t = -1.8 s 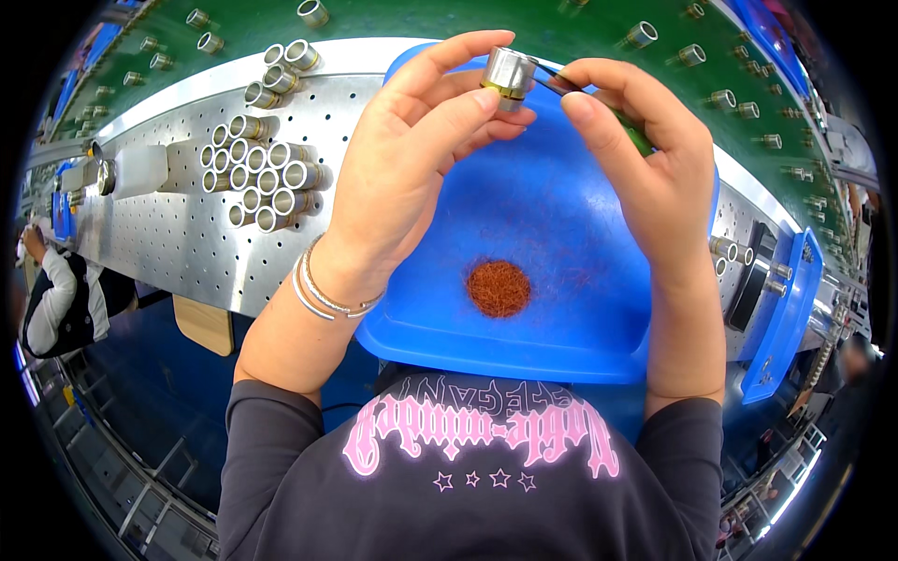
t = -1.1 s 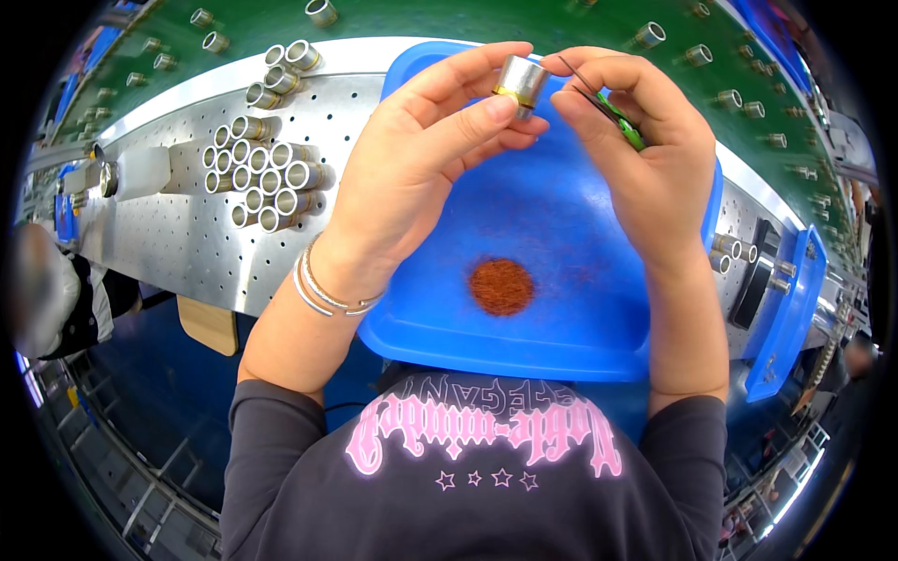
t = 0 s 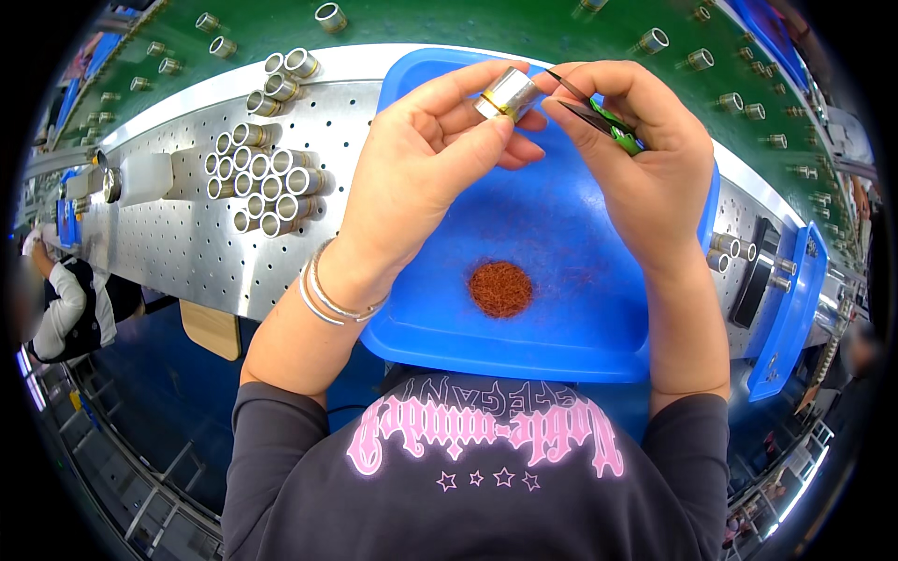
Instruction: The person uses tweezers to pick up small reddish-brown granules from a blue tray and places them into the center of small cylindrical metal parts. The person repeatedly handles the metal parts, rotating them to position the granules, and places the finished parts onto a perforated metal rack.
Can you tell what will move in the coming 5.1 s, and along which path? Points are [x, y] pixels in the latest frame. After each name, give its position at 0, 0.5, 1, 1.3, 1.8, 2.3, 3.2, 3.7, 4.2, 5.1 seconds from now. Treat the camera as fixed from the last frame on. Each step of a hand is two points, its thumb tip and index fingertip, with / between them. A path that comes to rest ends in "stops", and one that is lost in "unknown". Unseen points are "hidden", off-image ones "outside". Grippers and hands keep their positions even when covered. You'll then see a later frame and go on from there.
green-handled snips: [603, 119] [613, 121] [586, 111] [584, 112] [587, 115] [606, 94] [550, 138] [507, 133] [609, 104] [564, 141]
metal cylinder with yellow band: [507, 95] [513, 105] [483, 69] [495, 76] [498, 78] [534, 112] [495, 106] [496, 97] [519, 118] [513, 115]
left hand: [515, 118]/[522, 70] [516, 120]/[528, 81] [493, 100]/[481, 38] [507, 108]/[493, 41] [510, 112]/[496, 43] [541, 158]/[541, 79] [504, 150]/[489, 73] [494, 142]/[487, 73] [533, 156]/[517, 85] [517, 149]/[512, 74]
right hand: [563, 112]/[565, 90] [572, 109]/[572, 88] [554, 118]/[556, 77] [548, 116]/[553, 92] [550, 116]/[554, 92] [560, 113]/[550, 99] [539, 146]/[536, 120] [524, 151]/[529, 119] [563, 105]/[557, 91] [569, 147]/[558, 120]

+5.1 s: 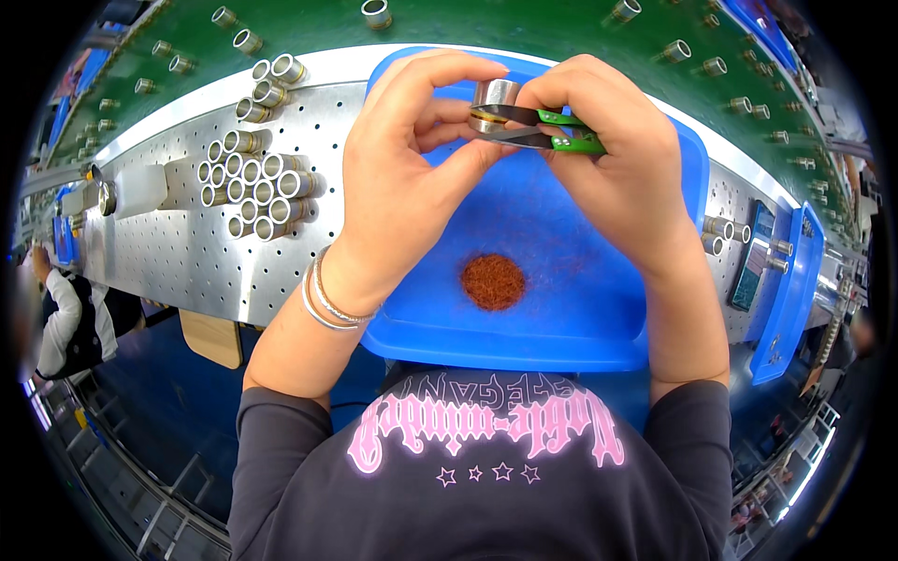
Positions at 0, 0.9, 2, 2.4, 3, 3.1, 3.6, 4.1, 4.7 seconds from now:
green-handled snips: [544, 129] [637, 55] [680, 76] [588, 94] [564, 104] [565, 105] [590, 71] [567, 71] [632, 7]
metal cylinder with yellow band: [492, 107] [504, 88] [506, 102] [479, 70] [481, 75] [482, 75] [496, 84] [506, 101] [603, 6]
left hand: [498, 140]/[489, 67] [491, 106]/[496, 48] [501, 129]/[508, 71] [469, 89]/[470, 37] [489, 102]/[472, 34] [489, 102]/[472, 34] [458, 85]/[491, 53] [498, 110]/[517, 73] [536, 166]/[555, 157]
right hand: [550, 135]/[536, 108] [590, 66]/[590, 67] [634, 82]/[608, 64] [552, 96]/[548, 51] [538, 105]/[539, 81] [544, 102]/[541, 78] [550, 74]/[541, 59] [529, 84]/[520, 83] [616, 2]/outside

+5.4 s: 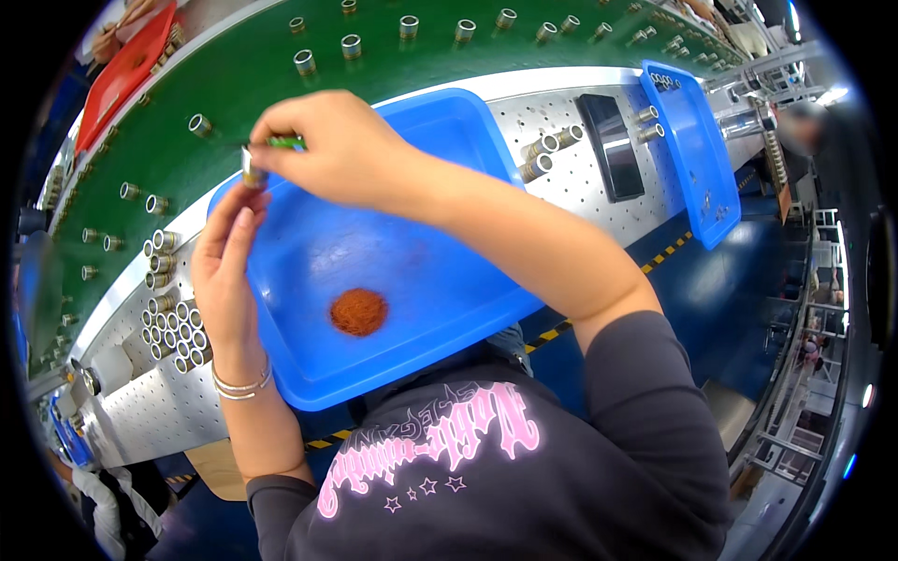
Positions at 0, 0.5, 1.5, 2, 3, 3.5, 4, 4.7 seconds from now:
green-handled snips: [281, 143] [388, 271] [426, 247] [423, 259] [411, 238] [412, 229] [413, 219] [484, 185]
metal cylinder with yellow band: [253, 167] [361, 290] [337, 275] [330, 270] [358, 277] [351, 275] [357, 272] [342, 271]
left hand: [246, 211]/[251, 180] [368, 311]/[341, 249] [342, 297]/[324, 243] [323, 289]/[320, 242] [364, 299]/[341, 247] [356, 297]/[337, 244] [363, 299]/[341, 242] [343, 295]/[327, 241]
right hand: [262, 159]/[261, 149] [389, 290]/[373, 272] [381, 276]/[383, 273] [376, 290]/[374, 286] [379, 258]/[393, 255] [377, 265]/[387, 270] [375, 248]/[386, 255] [468, 171]/[429, 189]

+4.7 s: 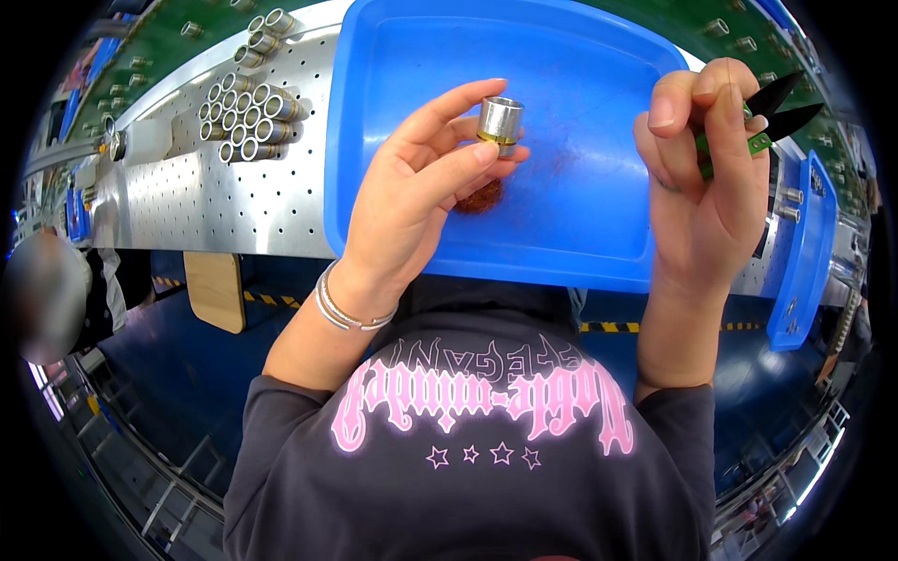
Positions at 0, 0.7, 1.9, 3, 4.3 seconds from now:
green-handled snips: [755, 129] [759, 93] hidden [596, 120] [576, 154]
metal cylinder with yellow band: [498, 123] [514, 139] [488, 115] [500, 122] [483, 114]
left hand: [490, 146]/[492, 86] [509, 163]/[512, 99] [487, 139]/[477, 80] [473, 124]/[492, 86] [494, 142]/[481, 80]
right hand: [738, 107]/[706, 89] [773, 69]/[683, 10] unknown

